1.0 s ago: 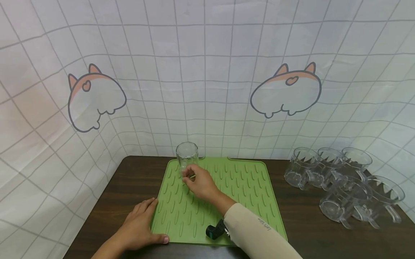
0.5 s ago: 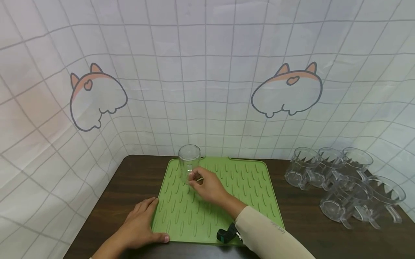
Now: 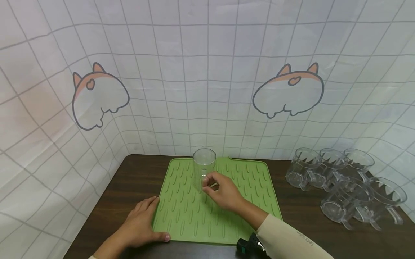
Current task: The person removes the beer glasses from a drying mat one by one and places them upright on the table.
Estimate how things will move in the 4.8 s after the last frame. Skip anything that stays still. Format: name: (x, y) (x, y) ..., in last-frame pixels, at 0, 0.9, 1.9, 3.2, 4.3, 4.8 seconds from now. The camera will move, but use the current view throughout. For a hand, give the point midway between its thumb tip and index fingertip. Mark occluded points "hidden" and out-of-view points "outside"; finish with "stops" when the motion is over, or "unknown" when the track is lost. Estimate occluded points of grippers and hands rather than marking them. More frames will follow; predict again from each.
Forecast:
clear beer glass with handle: (205, 169) (230, 184) (244, 184) (241, 183) stops
left hand: (167, 211) (167, 212) (172, 208) (208, 187) (227, 173) (224, 175)
right hand: (203, 184) (229, 203) (242, 202) (243, 201) (240, 202) (244, 199)

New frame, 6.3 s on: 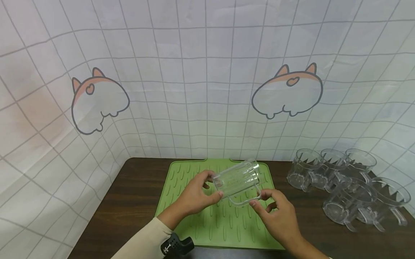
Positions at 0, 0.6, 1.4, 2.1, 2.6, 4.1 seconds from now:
clear beer glass with handle: (237, 180) (237, 182) (235, 185) (250, 187) (270, 190) (313, 202)
left hand: (219, 182) (222, 191) (225, 192) (223, 192) (211, 196) (198, 198)
right hand: (252, 195) (249, 195) (240, 203) (252, 206) (273, 210) (318, 220)

